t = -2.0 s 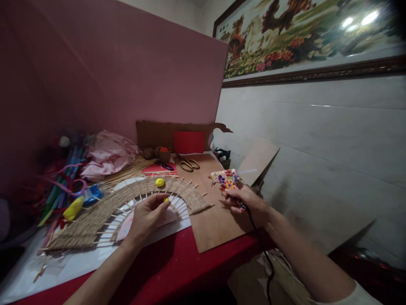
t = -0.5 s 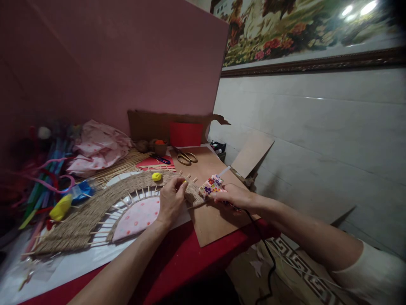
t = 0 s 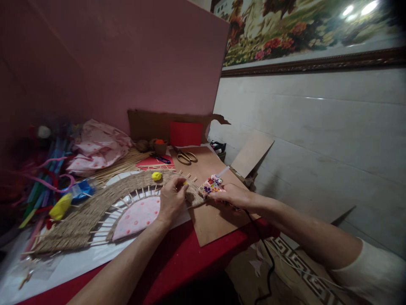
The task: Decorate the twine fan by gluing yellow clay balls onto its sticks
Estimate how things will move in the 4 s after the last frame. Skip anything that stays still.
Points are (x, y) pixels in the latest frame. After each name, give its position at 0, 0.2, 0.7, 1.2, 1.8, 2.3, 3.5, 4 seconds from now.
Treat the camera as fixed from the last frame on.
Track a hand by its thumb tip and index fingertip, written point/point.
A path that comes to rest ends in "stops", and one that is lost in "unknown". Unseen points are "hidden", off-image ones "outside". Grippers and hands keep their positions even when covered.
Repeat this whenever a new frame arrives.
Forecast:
floral-patterned hot glue gun: (216, 188) (216, 188) (216, 188) (217, 188) (218, 187) (227, 183) (229, 186) (230, 186)
small yellow clay ball: hidden (187, 184) (188, 187) (188, 188) (192, 192) hidden (199, 194) hidden
left hand: (187, 185)/(187, 182) (187, 185)/(188, 184) (187, 187)/(189, 186) (188, 187)/(190, 187) (190, 191)/(192, 190) (193, 190)/(196, 190) (192, 189)/(200, 188) (194, 194)/(200, 192)
right hand: (208, 195)/(217, 202) (209, 195)/(218, 203) (210, 195)/(220, 202) (209, 195)/(221, 203) (210, 193)/(218, 200) (221, 185)/(221, 194) (224, 188)/(220, 193) (226, 188)/(221, 193)

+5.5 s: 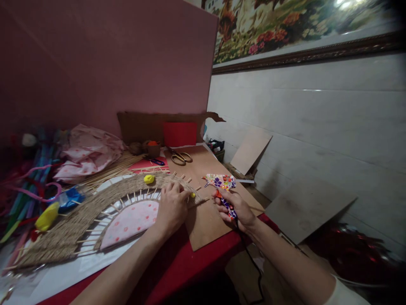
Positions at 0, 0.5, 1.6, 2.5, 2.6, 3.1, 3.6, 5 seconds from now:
floral-patterned hot glue gun: (224, 186) (224, 187) (223, 187) (221, 174) (221, 172) (216, 174) (211, 180) (215, 188)
larger lump of yellow clay: (149, 179) (149, 179) (149, 179) (149, 179) (149, 179) (149, 181) (141, 175) (143, 177)
left hand: (186, 195)/(192, 195) (184, 196)/(192, 196) (187, 198)/(196, 196) (141, 178)/(147, 175) (137, 177)/(144, 175) (155, 183)/(155, 177) (145, 173)/(144, 170) (150, 175)/(149, 171)
right hand: (219, 189)/(216, 194) (218, 189)/(215, 194) (219, 190)/(215, 195) (215, 176)/(214, 179) (215, 173)/(214, 177) (209, 180)/(214, 183) (210, 188)/(208, 184) (221, 189)/(217, 184)

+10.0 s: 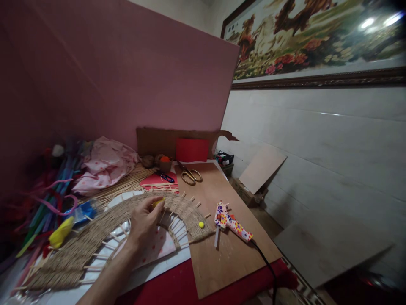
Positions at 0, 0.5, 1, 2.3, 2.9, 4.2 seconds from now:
larger lump of yellow clay: (157, 203) (158, 204) (158, 198) (153, 228) (153, 232) (137, 224)
left hand: (165, 202)/(163, 198) (166, 203)/(165, 198) (166, 198)/(165, 193) (160, 229)/(157, 223) (160, 234)/(157, 230) (152, 224)/(151, 220)

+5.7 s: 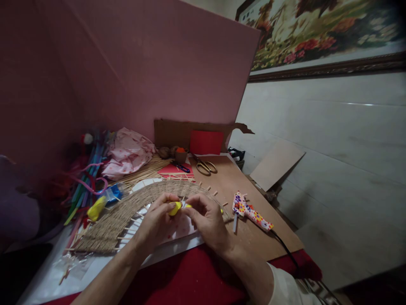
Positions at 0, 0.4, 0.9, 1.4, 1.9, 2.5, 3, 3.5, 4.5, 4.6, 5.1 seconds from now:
larger lump of yellow clay: (175, 208) (181, 207) (179, 209) (180, 206) (176, 209) (169, 209) (175, 223) (169, 225) (169, 222) stops
left hand: (179, 205)/(178, 201) (180, 201)/(179, 199) (181, 202)/(178, 204) (181, 199)/(176, 200) (184, 206)/(181, 206) (183, 205)/(186, 202) (185, 206)/(184, 222) (184, 206)/(180, 217) (184, 203)/(181, 214) (184, 203)/(181, 214) (184, 207)/(180, 206)
right hand: (184, 207)/(185, 206) (182, 213)/(183, 201) (183, 211)/(181, 210) (184, 209)/(184, 200) (189, 205)/(191, 206) (185, 206)/(186, 197) (184, 210)/(184, 207) (183, 211)/(181, 206) (186, 211)/(183, 210) stops

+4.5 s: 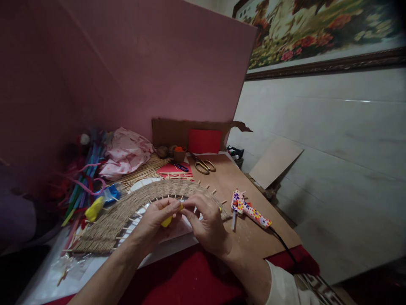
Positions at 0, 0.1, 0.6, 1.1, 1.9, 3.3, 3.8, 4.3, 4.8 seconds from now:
left hand: (182, 202)/(179, 213) (182, 202)/(179, 212) (181, 206)/(178, 205) (183, 206)/(180, 206) (181, 216)/(177, 213) (179, 200)/(178, 198) (179, 198)/(181, 206) (180, 199)/(180, 204) (177, 197)/(183, 205)
right hand: (184, 210)/(180, 209) (184, 209)/(180, 210) (184, 209)/(181, 208) (184, 208)/(181, 211) (184, 217)/(183, 221) (185, 216)/(175, 205) (190, 204)/(186, 203) stops

